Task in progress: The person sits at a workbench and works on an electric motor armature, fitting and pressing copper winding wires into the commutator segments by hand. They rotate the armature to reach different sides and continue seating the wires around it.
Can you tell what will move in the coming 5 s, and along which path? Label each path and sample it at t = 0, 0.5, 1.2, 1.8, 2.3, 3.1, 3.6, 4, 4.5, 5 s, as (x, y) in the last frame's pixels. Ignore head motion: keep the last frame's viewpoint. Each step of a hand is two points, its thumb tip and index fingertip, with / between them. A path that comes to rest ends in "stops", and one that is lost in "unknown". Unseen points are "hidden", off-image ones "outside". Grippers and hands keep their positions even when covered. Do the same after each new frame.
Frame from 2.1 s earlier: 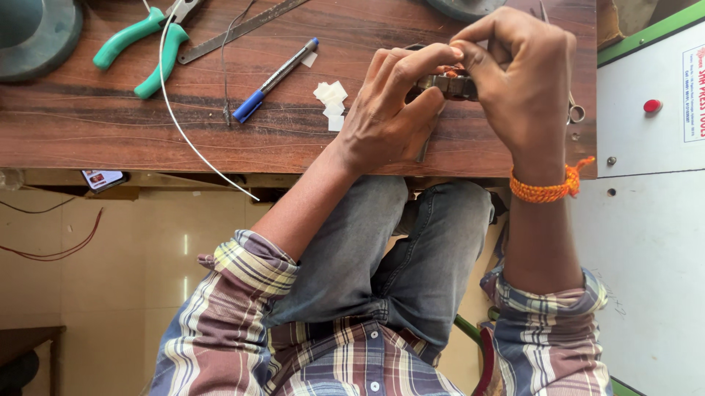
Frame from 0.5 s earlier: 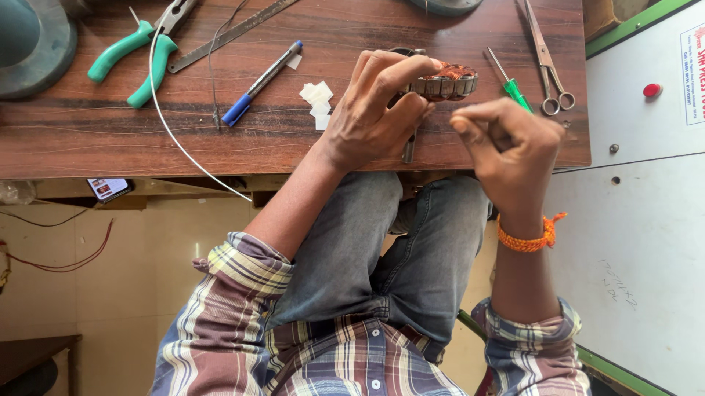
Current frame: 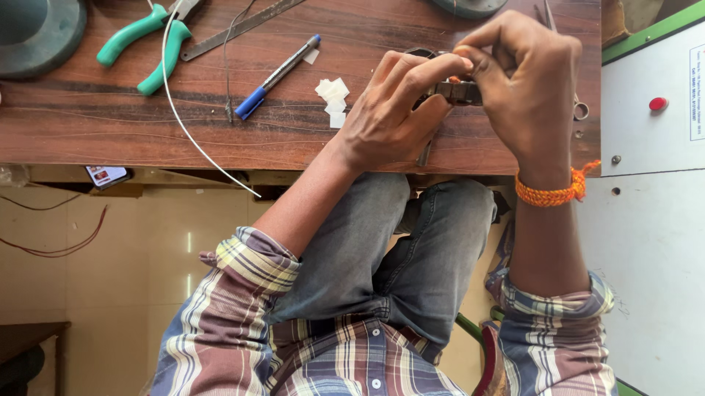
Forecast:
motor armature with copper windings: (447, 87) (451, 86) (441, 66) (442, 64) (443, 67) (449, 68) (439, 63) (438, 61) (440, 66) (446, 69)
left hand: (437, 109)/(425, 112) (454, 116)/(444, 105) (439, 92)/(465, 71) (431, 99)/(445, 97) (438, 88)/(425, 88) (443, 85)/(447, 69) (434, 82)/(451, 60) (435, 96)/(433, 96) (437, 90)/(425, 87) (437, 86)/(430, 89)
right hand: (465, 44)/(469, 45) (511, 55)/(520, 61) (440, 109)/(441, 105) (437, 128)/(438, 123) (464, 41)/(469, 42) (490, 108)/(494, 106) (429, 115)/(426, 110) (445, 121)/(447, 119) (457, 52)/(466, 50) (472, 37)/(476, 36)

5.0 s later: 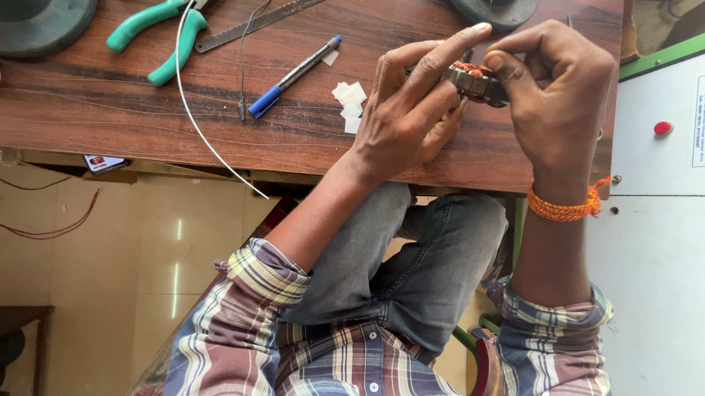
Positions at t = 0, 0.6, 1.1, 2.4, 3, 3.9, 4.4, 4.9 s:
left hand: (455, 98)/(448, 100) (452, 95)/(449, 101) (453, 94)/(454, 94) (457, 100)/(451, 94) (448, 105)/(459, 88) (460, 122)/(487, 108) (460, 101)/(443, 103) (445, 103)/(452, 99)
right hand: (496, 52)/(500, 50) (544, 87)/(554, 86) (477, 125)/(477, 124) (486, 51)/(493, 49) (502, 37)/(505, 36) (463, 132)/(471, 133) (506, 93)/(515, 100) (513, 44)/(516, 46)

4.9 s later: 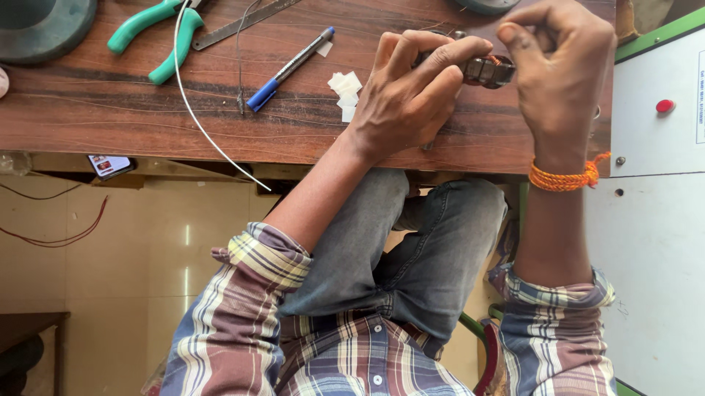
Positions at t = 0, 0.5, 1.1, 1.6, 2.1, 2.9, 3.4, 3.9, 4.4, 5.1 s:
left hand: (441, 89)/(447, 83) (453, 99)/(449, 90) (460, 105)/(456, 100) (451, 84)/(441, 81) (452, 90)/(442, 89) (447, 95)/(468, 90) (444, 81)/(433, 82) (447, 86)/(446, 83) (448, 79)/(480, 60) (461, 93)/(441, 92)
right hand: (505, 26)/(508, 27) (511, 116)/(514, 112) (467, 117)/(472, 115) (491, 47)/(493, 48) (512, 42)/(519, 48) (461, 103)/(470, 106) (489, 61)/(494, 65) (506, 28)/(508, 31) (487, 98)/(480, 91) (487, 82)/(492, 84)

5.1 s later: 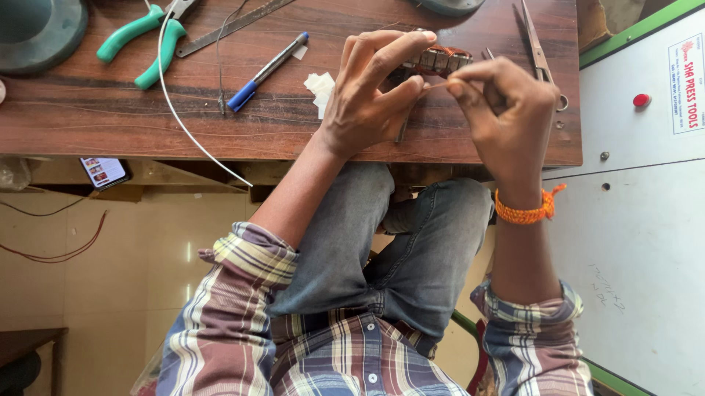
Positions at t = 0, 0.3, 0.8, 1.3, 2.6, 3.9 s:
left hand: (431, 89)/(412, 88) (424, 77)/(406, 81) (428, 81)/(400, 82) (435, 79)/(425, 33) (425, 77)/(413, 83) (423, 86)/(444, 70)
right hand: (453, 77)/(458, 78) (440, 30)/(446, 35) (438, 23)/(438, 29) (450, 13)/(466, 23) (453, 96)/(460, 99) (449, 91)/(451, 94)

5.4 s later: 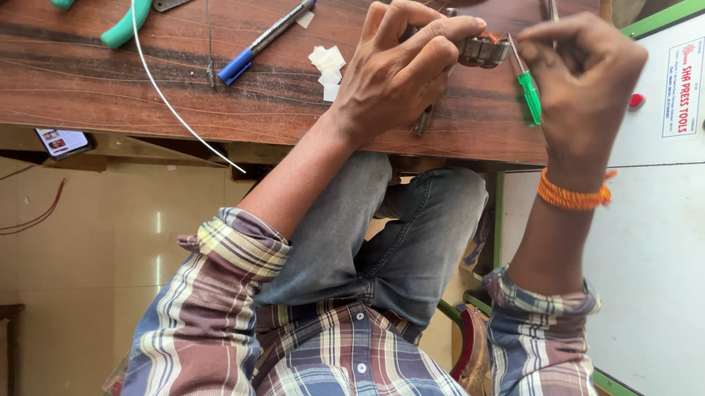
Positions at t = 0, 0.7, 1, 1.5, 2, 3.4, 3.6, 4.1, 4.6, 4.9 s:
motor armature with copper windings: (457, 47) (449, 38) (446, 40) (443, 38) (446, 40) (447, 39) (447, 40) (429, 41) (426, 40) (433, 37)
left hand: (438, 68)/(441, 62) (426, 48)/(448, 22) (421, 79)/(445, 73) (427, 61)/(411, 62) (428, 58)/(430, 53) (429, 64)/(447, 47) (431, 49)/(455, 32) (411, 92)/(434, 77) (415, 83)/(432, 75) (428, 95)/(442, 77)
right hand: (522, 36)/(523, 37) (449, 81)/(441, 67) (432, 98)/(426, 87) (458, 86)/(462, 87) outside (452, 102)/(452, 99) (442, 94)/(437, 86) (427, 111)/(423, 102) (421, 118)/(419, 107) (434, 117)/(429, 109)

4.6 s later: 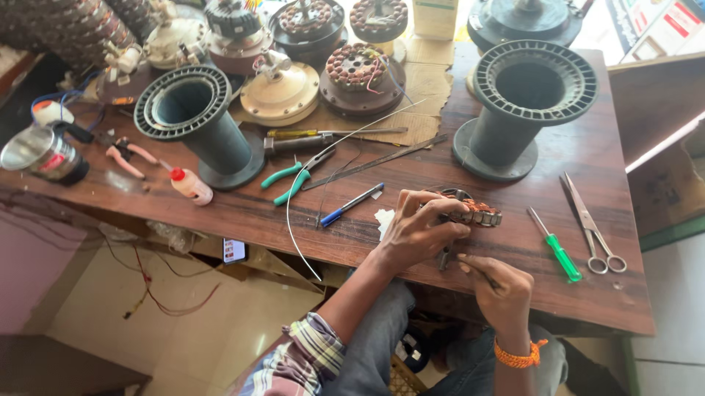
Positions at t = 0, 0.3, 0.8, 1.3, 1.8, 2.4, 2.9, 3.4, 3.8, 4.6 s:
left hand: (456, 236)/(464, 231) (462, 245)/(469, 233) (471, 230)/(463, 232) (470, 232)/(466, 238) (458, 235)/(449, 242) (468, 244)/(474, 227) (468, 232)/(460, 236) (472, 231)/(465, 240) (474, 233)/(469, 240) (478, 247)/(482, 235)
right hand: (470, 266)/(466, 256) (483, 266)/(476, 258) (496, 232)/(502, 228) (488, 192)/(496, 192) (509, 237)/(516, 234) (483, 246)/(482, 236) (493, 238)/(498, 235) (496, 195)/(498, 193) (512, 233)/(523, 235) (498, 257)/(498, 252)

